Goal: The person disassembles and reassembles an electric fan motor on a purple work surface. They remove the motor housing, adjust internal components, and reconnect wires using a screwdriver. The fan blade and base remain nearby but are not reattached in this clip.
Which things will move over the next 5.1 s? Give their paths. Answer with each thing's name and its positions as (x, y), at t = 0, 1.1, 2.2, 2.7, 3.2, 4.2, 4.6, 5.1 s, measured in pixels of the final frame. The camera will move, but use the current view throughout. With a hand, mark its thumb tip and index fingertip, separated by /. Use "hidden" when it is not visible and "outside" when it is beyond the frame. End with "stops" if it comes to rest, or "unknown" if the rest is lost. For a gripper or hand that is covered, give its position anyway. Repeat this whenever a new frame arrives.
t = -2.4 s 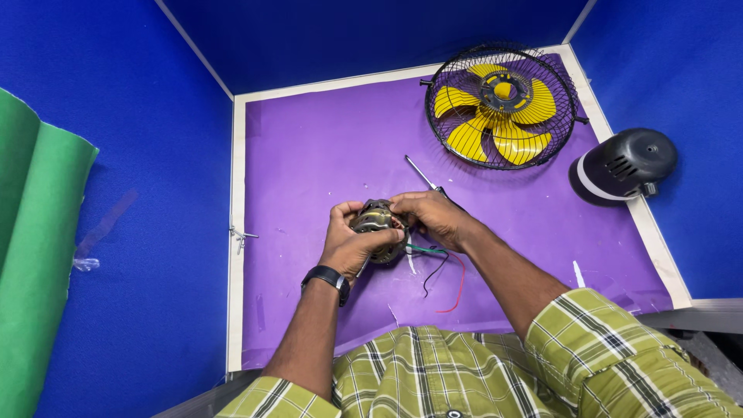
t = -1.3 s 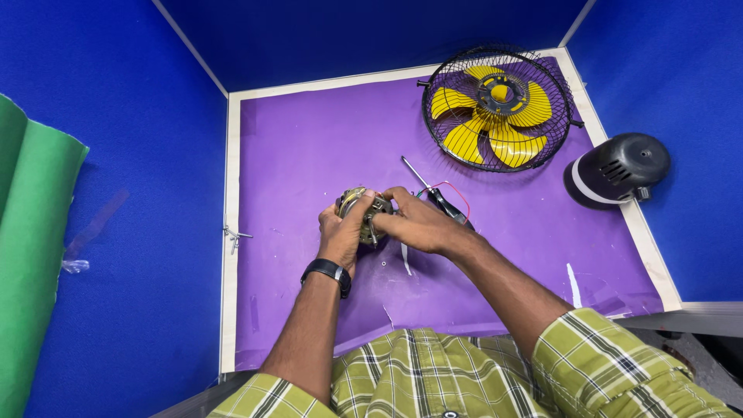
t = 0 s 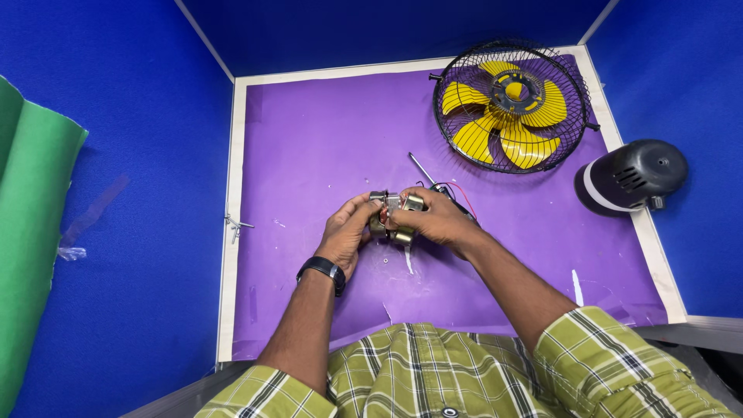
left hand: (376, 203)/(377, 196) (380, 190)/(380, 178) (393, 208)/(377, 187) (392, 208)/(381, 187) (391, 201)/(377, 180) (395, 208)/(389, 182) stops
right hand: (390, 223)/(392, 209) (393, 216)/(396, 203) (403, 219)/(395, 208) (398, 220)/(392, 206) (395, 218)/(392, 207) (405, 212)/(409, 195) (395, 210)/(419, 204) (401, 214)/(412, 198)

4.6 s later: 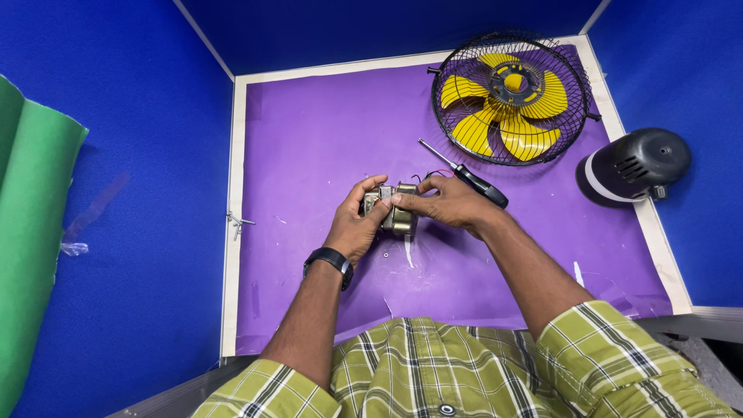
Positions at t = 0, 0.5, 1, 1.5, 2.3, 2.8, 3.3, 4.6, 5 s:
left hand: (390, 203)/(385, 178) (390, 202)/(387, 177) (390, 202)/(387, 177) (374, 194)/(365, 183) (392, 204)/(385, 178) (390, 204)/(384, 178) (387, 201)/(374, 176) (380, 204)/(366, 178) (381, 203)/(365, 179)
right hand: (394, 205)/(418, 199) (400, 208)/(411, 193) (399, 210)/(408, 188) (398, 215)/(402, 190) (395, 205)/(398, 193) (395, 206)/(399, 194) (395, 208)/(400, 193) (407, 221)/(397, 184) (398, 221)/(399, 183)

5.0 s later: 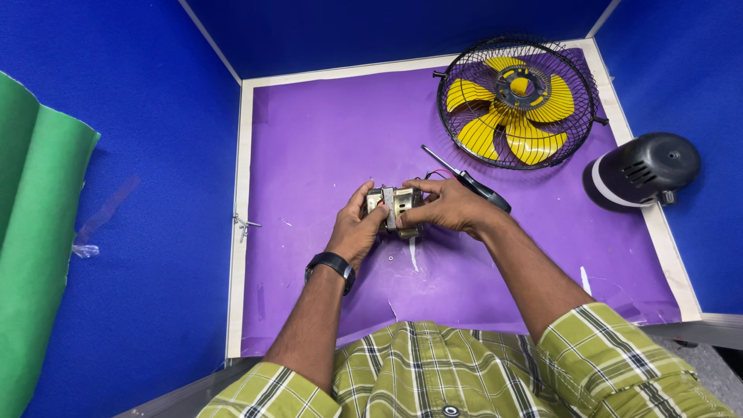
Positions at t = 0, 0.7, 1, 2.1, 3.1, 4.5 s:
metal fan motor with wires: (394, 211) (395, 216) (392, 206) (389, 193) (384, 192) (380, 191)
left hand: (385, 208)/(370, 184) (376, 194)/(374, 184) (372, 181)/(376, 169) (359, 167)/(378, 162) (364, 174)/(368, 163) (350, 163)/(368, 161)
right hand: (402, 226)/(403, 188) (387, 226)/(397, 196) (389, 203)/(394, 192) (387, 189)/(384, 180) (377, 189)/(411, 166) (371, 189)/(395, 171)

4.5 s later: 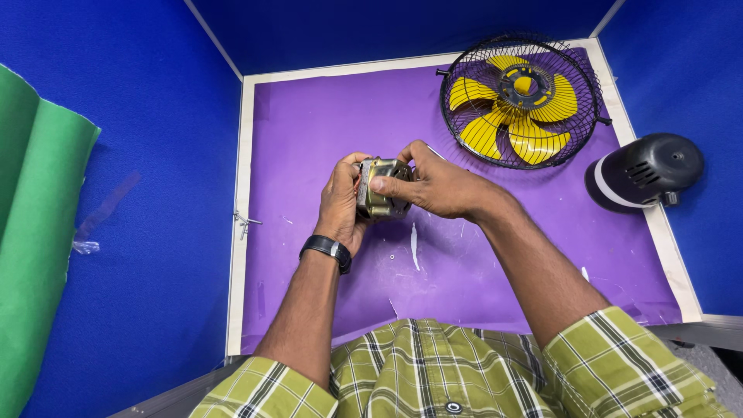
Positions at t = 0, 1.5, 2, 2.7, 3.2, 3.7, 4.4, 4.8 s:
metal fan motor with wires: (383, 188) (379, 209) (380, 209) (387, 196) (387, 195) (369, 194) stops
left hand: (353, 159)/(371, 158) (352, 163)/(388, 176) (343, 160)/(373, 178) (325, 152)/(359, 186) (362, 152)/(391, 177) (385, 191)/(362, 179) (393, 217)/(356, 183) (398, 218)/(354, 190)
right hand: (375, 185)/(398, 168) (396, 220)/(390, 189) (395, 223)/(389, 188) (412, 191)/(399, 202) (399, 184)/(398, 201) (423, 193)/(416, 188) (417, 192)/(417, 184) (407, 195)/(403, 191)

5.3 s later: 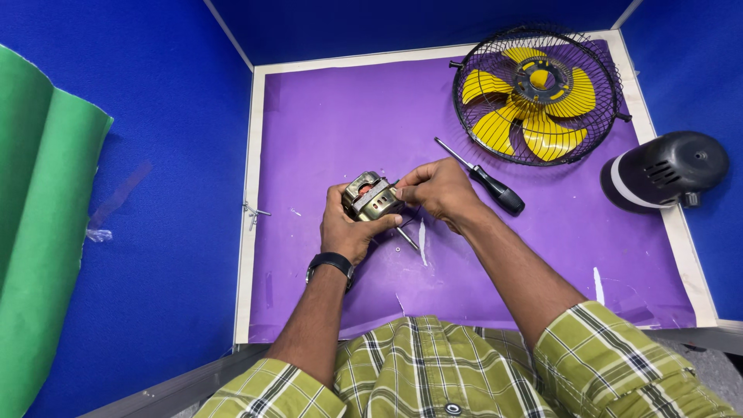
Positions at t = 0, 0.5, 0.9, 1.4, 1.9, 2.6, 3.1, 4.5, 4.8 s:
left hand: (401, 219)/(357, 189) (400, 223)/(360, 189) (404, 221)/(363, 187) (408, 225)/(355, 165) (397, 215)/(375, 176) (392, 213)/(370, 169) (392, 217)/(369, 171) (367, 187)/(349, 162) (354, 187)/(354, 162)

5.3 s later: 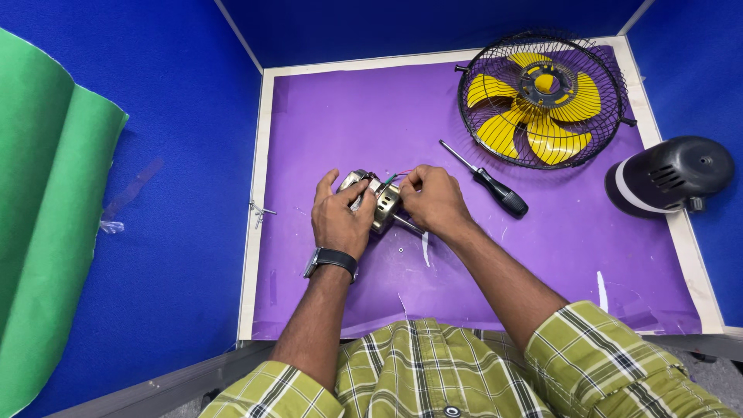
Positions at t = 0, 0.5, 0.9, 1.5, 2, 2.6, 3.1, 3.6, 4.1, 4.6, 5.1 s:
left hand: (370, 191)/(365, 179) (368, 195)/(366, 180) (363, 199)/(366, 180) (365, 202)/(373, 180) (369, 200)/(375, 179) (369, 197)/(356, 162) (357, 195)/(367, 182) (372, 197)/(367, 182) (370, 198)/(367, 183) (367, 195)/(362, 186) (360, 195)/(360, 186)
right hand: (405, 188)/(405, 192) (398, 189)/(400, 194) (397, 189)/(393, 193) (390, 186)/(392, 189) (396, 185)/(398, 165) (391, 188)/(390, 181) (390, 190)/(390, 190) (388, 188)/(393, 181) (388, 186)/(388, 175) (388, 187)/(386, 170) (383, 194)/(381, 179)

